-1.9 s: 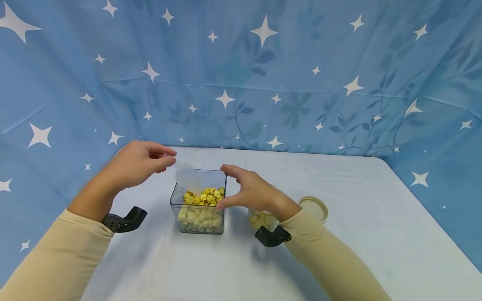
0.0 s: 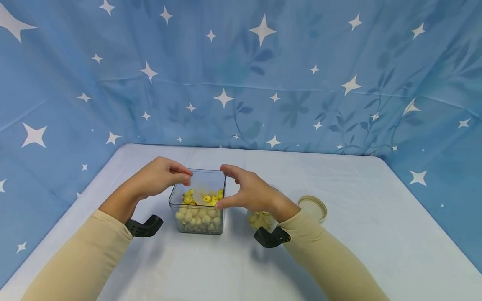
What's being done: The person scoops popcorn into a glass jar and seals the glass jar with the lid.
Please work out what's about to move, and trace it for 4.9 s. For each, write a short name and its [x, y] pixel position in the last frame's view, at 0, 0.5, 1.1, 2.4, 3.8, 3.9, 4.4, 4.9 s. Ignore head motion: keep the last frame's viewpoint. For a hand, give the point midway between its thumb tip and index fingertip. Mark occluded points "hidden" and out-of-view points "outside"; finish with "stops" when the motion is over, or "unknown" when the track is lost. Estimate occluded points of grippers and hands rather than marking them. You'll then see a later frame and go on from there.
translucent plastic scoop: [199, 190] [197, 187] [194, 184] [188, 176] [231, 175] [231, 174] [240, 182] [240, 179]
scoopful of yellow popcorn: hidden hidden [208, 189] [203, 179] [244, 180] [246, 180] [255, 189] [268, 200]
left hand: [193, 177] [186, 175] [177, 172] [162, 163] [208, 160] [210, 159] [222, 163] [224, 160]
right hand: [221, 185] [221, 185] [221, 186] [229, 188] [269, 199] stops

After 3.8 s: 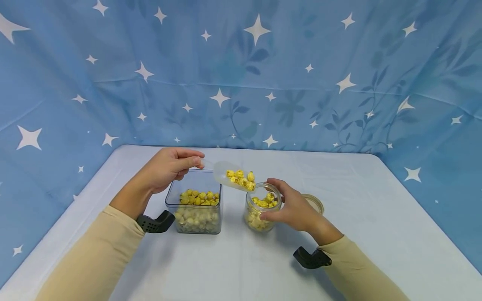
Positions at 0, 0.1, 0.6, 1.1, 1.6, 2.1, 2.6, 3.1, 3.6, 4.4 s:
translucent plastic scoop: [227, 174] [228, 173] [237, 180] [237, 177] [230, 171] [207, 170] [190, 170] [184, 178] [188, 191] [189, 193]
scoopful of yellow popcorn: [241, 179] [243, 179] [252, 188] [265, 198] hidden hidden hidden hidden hidden hidden
left hand: [204, 159] [207, 158] [219, 162] [221, 158] [208, 155] [183, 156] [161, 161] [157, 167] [167, 177] [171, 182]

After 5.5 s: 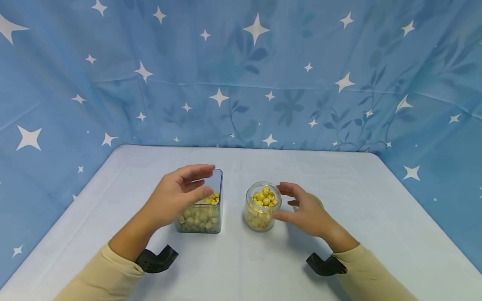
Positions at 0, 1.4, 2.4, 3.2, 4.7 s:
round beige jar lid: [313, 202] [313, 202] [296, 204] [286, 187] [263, 193]
left hand: [216, 180] [267, 194] stops
right hand: [279, 198] [314, 200] [303, 202] [288, 184] [259, 191]

